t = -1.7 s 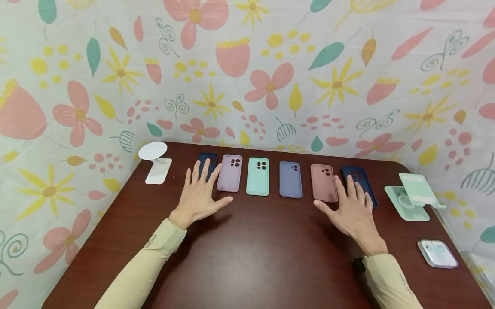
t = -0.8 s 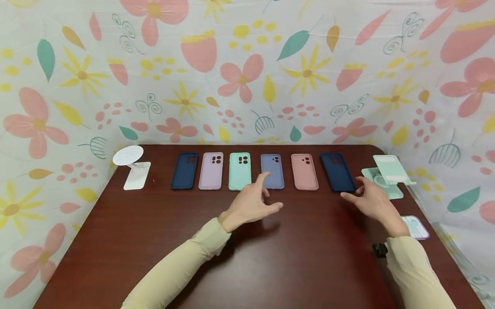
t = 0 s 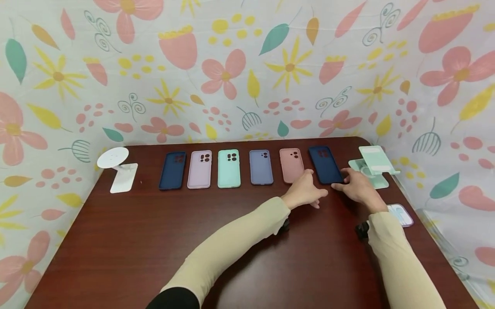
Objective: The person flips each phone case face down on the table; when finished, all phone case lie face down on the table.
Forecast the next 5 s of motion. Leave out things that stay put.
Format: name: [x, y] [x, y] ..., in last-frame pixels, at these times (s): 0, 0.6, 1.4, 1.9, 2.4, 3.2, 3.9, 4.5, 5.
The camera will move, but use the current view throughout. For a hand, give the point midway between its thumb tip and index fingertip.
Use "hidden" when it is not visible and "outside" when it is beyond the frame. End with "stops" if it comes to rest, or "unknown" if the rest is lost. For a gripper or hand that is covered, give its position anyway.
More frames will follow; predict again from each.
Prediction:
navy blue phone case: [326, 165] [326, 165] [325, 164] [327, 162] [327, 158] [321, 157] [319, 157] [321, 160] [327, 163]
left hand: [328, 181] [329, 177] [327, 171] [333, 169] [341, 175] [332, 158] [329, 158] [328, 165] [334, 176]
right hand: [346, 178] [346, 177] [346, 177] [347, 174] [343, 171] [332, 175] [331, 176] [337, 177] [346, 178]

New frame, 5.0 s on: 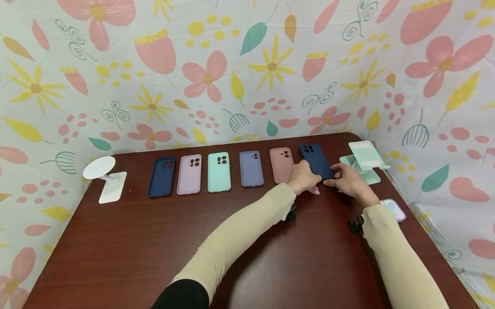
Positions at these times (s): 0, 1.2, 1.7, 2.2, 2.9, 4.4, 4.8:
left hand: [325, 174] [291, 171] [286, 176] [286, 175] [301, 175] [291, 159] [287, 159]
right hand: [336, 175] [312, 174] [301, 175] [301, 174] [301, 170] [293, 176] [294, 176]

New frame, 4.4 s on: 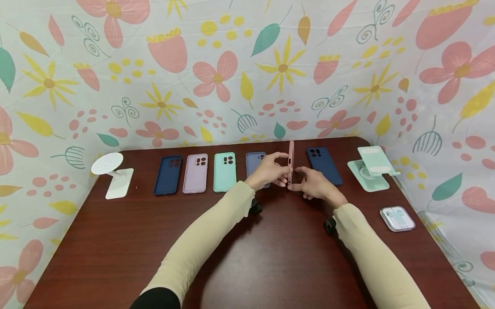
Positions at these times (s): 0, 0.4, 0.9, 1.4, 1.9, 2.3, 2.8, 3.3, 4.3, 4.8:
left hand: [299, 162] [294, 162] [292, 169] [293, 175] [292, 176] [286, 175] [257, 177] [257, 179] [259, 173] [266, 172]
right hand: [300, 179] [301, 178] [305, 178] [308, 178] [310, 176] [300, 175] [276, 177] [273, 179] [272, 176] [270, 173]

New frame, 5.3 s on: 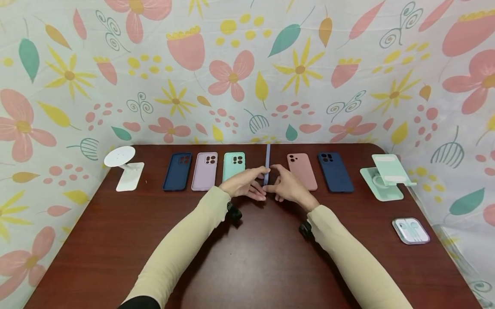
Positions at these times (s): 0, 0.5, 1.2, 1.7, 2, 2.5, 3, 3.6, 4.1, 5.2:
left hand: [276, 174] [268, 167] [269, 176] [270, 182] [270, 182] [257, 176] [236, 177] [236, 181] [236, 181] [243, 179]
right hand: [275, 177] [274, 180] [282, 180] [283, 180] [283, 180] [278, 177] [256, 178] [249, 180] [249, 182] [247, 176]

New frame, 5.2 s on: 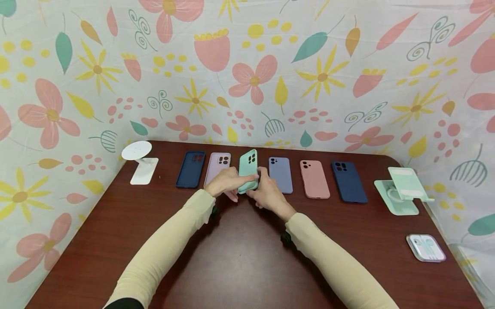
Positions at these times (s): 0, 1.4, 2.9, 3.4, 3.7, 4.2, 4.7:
left hand: [257, 182] [250, 168] [245, 175] [248, 182] [248, 182] [242, 180] [220, 178]
right hand: [260, 179] [253, 183] [258, 184] [261, 185] [261, 186] [259, 181] [239, 180]

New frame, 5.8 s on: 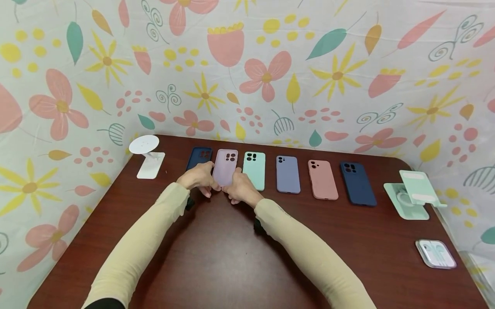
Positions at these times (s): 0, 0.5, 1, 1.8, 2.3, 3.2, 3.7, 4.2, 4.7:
left hand: [226, 178] [229, 178] [232, 176] [233, 179] [226, 168] [220, 167] [224, 175] stops

